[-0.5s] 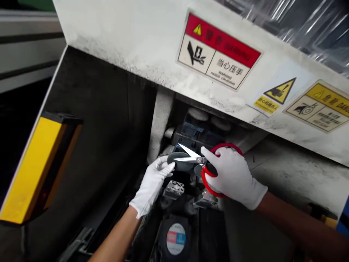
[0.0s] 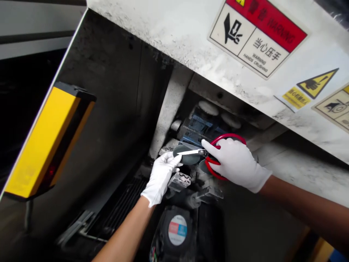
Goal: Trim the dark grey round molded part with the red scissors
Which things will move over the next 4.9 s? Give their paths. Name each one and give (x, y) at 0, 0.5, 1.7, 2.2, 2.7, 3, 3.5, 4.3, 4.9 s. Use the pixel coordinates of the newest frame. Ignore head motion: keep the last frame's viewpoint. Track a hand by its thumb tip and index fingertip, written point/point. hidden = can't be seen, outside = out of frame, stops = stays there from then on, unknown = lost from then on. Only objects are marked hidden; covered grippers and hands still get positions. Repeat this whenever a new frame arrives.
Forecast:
red-handled scissors: (208, 154) (206, 153) (204, 151) (206, 150) (208, 148) (208, 148) (207, 149) (214, 144) (211, 150)
left hand: (185, 155)/(180, 156) (183, 154)/(179, 156) (180, 155)/(176, 154) (177, 156)/(173, 152) (176, 154)/(175, 155) (176, 153)/(175, 153) (176, 152)/(176, 152) (179, 157)/(178, 155) (179, 154)/(178, 152)
right hand: (211, 158)/(204, 142) (212, 157)/(205, 143) (210, 154)/(203, 141) (214, 153)/(205, 140) (219, 148)/(206, 140) (212, 153)/(205, 135) (213, 153)/(204, 140) (219, 148)/(212, 134) (213, 158)/(204, 142)

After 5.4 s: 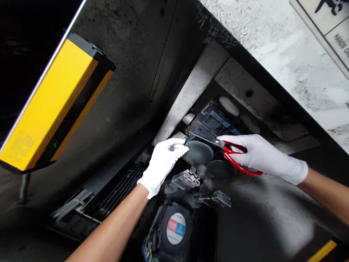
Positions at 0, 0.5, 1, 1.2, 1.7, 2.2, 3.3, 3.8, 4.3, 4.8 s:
red-handled scissors: (225, 147) (224, 150) (232, 148) (228, 154) (229, 149) (224, 150) (232, 154) (235, 154) (239, 155) (224, 156)
left hand: (189, 148)/(186, 145) (191, 147)/(188, 148) (193, 148)/(188, 144) (192, 148)/(189, 144) (192, 149)/(188, 144) (190, 152)/(188, 144) (180, 151)/(182, 148) unknown
right hand: (226, 156)/(219, 145) (222, 170)/(224, 154) (225, 165)/(233, 152) (225, 172)/(230, 159) (221, 161)/(233, 156) (231, 154)/(222, 137) (241, 158)/(232, 146) unknown

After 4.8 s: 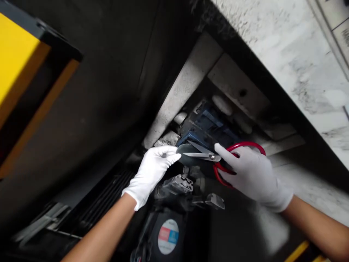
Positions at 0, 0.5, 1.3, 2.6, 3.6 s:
red-handled scissors: (217, 158) (217, 157) (221, 151) (228, 151) (222, 151)
left hand: (183, 156)/(181, 155) (182, 153)/(182, 151) (174, 157)/(172, 154) (179, 163)/(183, 161) unknown
right hand: (222, 163)/(216, 146) (223, 161)/(217, 146) (228, 154)/(219, 141) (233, 157)/(227, 138) (229, 152)/(220, 140)

